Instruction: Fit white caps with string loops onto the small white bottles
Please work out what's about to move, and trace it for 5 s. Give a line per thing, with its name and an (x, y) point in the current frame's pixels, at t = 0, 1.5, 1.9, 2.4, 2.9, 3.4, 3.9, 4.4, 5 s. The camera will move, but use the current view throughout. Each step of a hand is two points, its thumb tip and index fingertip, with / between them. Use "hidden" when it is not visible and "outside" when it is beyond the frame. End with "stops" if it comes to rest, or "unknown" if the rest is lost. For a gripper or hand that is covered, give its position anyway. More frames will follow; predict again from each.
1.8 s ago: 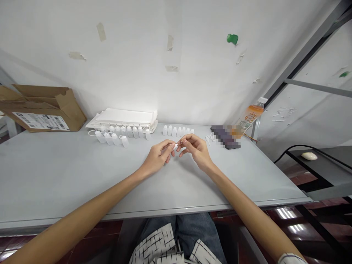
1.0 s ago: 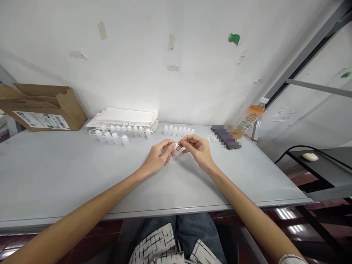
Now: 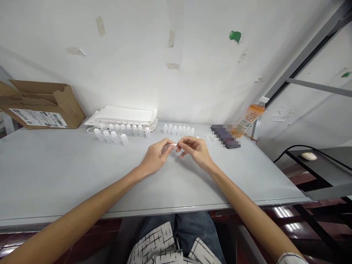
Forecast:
small white bottle with cap and loop: (171, 146) (165, 141) (155, 133) (151, 131) stops
small white bottle: (192, 131) (192, 131) (192, 131) (192, 131) (192, 131) (192, 131) (170, 146) stops
left hand: (174, 146)/(175, 148) (167, 144)/(164, 146) (158, 138)/(151, 142) (153, 135)/(148, 140) (154, 137)/(149, 141) (169, 147)/(161, 155) (173, 147)/(172, 145) (170, 147)/(167, 146) (170, 149)/(169, 148)
right hand: (180, 143)/(179, 147) (191, 135)/(188, 133) (192, 135)/(188, 137) (191, 136)/(187, 138) (206, 130)/(202, 129) (195, 130)/(193, 130) (175, 141)/(175, 143) (211, 137)/(212, 140) (210, 136)/(210, 138)

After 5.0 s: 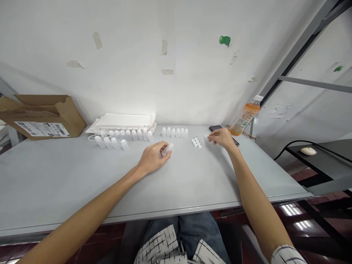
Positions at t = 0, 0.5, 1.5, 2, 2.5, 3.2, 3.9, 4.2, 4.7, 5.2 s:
thin white string loop: (207, 136) (207, 131) (179, 149) (180, 148) (180, 150) (181, 152) (181, 151) (181, 151) (178, 150) (176, 149)
left hand: (169, 152)/(168, 151) (169, 152)/(170, 148) (174, 154)/(177, 149) (172, 151)/(178, 149) (170, 148)/(175, 147) (169, 147)/(170, 150) (170, 148)/(170, 150) (172, 147)/(170, 150) (172, 151)/(171, 150) (171, 153)/(173, 148)
right hand: (209, 137)/(209, 139) (207, 131)/(208, 132) (178, 150)/(178, 149) (177, 151)/(174, 150) (175, 152)/(174, 152) (173, 155)/(173, 156) (174, 155)/(173, 156) (173, 155)/(173, 156) (173, 152)/(176, 153) (174, 150)/(178, 150)

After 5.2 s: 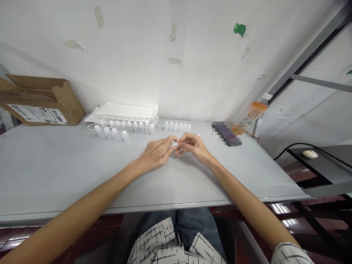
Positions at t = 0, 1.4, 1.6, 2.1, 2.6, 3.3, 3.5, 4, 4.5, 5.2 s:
thin white string loop: (179, 144) (179, 144) (182, 152) (178, 145) stops
right hand: (178, 144)/(181, 145) (178, 147)/(176, 142) (179, 147)/(175, 142) (178, 146)/(174, 145) (177, 145)/(177, 145) stops

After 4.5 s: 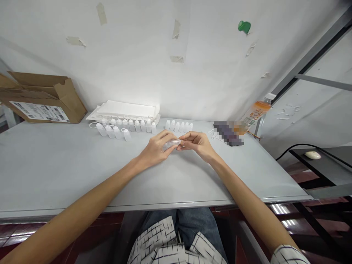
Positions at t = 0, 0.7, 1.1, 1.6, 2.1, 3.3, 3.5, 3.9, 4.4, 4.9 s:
thin white string loop: (178, 142) (180, 143) (179, 144) (178, 144) (183, 133) (184, 137) (183, 141) hidden hidden hidden
small white cap: hidden hidden hidden hidden (207, 137) (198, 142) (186, 144) (184, 144) stops
left hand: (176, 145)/(178, 144) (179, 145)/(176, 144) (176, 146)/(177, 146) (175, 148)/(176, 143) (176, 142)/(176, 140) (177, 146)/(177, 143) (179, 149)/(179, 144) (180, 151)/(180, 144) stops
right hand: (181, 144)/(180, 142) (181, 144)/(180, 142) (181, 145)/(180, 144) (179, 142)/(178, 145) (206, 128)/(205, 132) (199, 143)/(198, 144) (188, 144)/(187, 144) (186, 146)/(183, 144) (186, 149)/(182, 146) (184, 147)/(181, 146)

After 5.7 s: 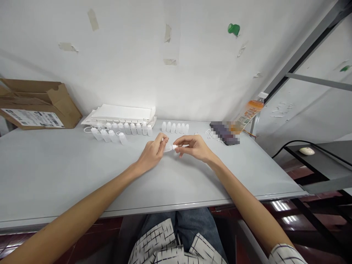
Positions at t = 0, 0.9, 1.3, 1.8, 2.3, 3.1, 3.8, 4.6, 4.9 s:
small white bottle: (168, 148) (168, 148) (168, 149) (168, 149) (168, 149) (168, 149) (170, 155) (171, 152) (170, 147)
small white cap: (174, 147) (173, 148) (173, 148) (173, 148) (173, 148) (173, 148) (174, 156) (176, 153) (176, 145)
left hand: (166, 140)/(166, 144) (165, 141)/(166, 144) (166, 140)/(166, 144) (167, 140)/(167, 145) (167, 140)/(166, 145) (168, 141)/(168, 145) (172, 146)/(167, 152) (176, 151)/(172, 149) (175, 146)/(173, 146)
right hand: (175, 151)/(174, 147) (172, 149)/(173, 150) (172, 147)/(174, 150) (172, 149)/(174, 149) (172, 149)/(173, 151) (172, 148)/(175, 153) (177, 142)/(176, 145) (175, 142)/(176, 145) (186, 132)/(186, 136)

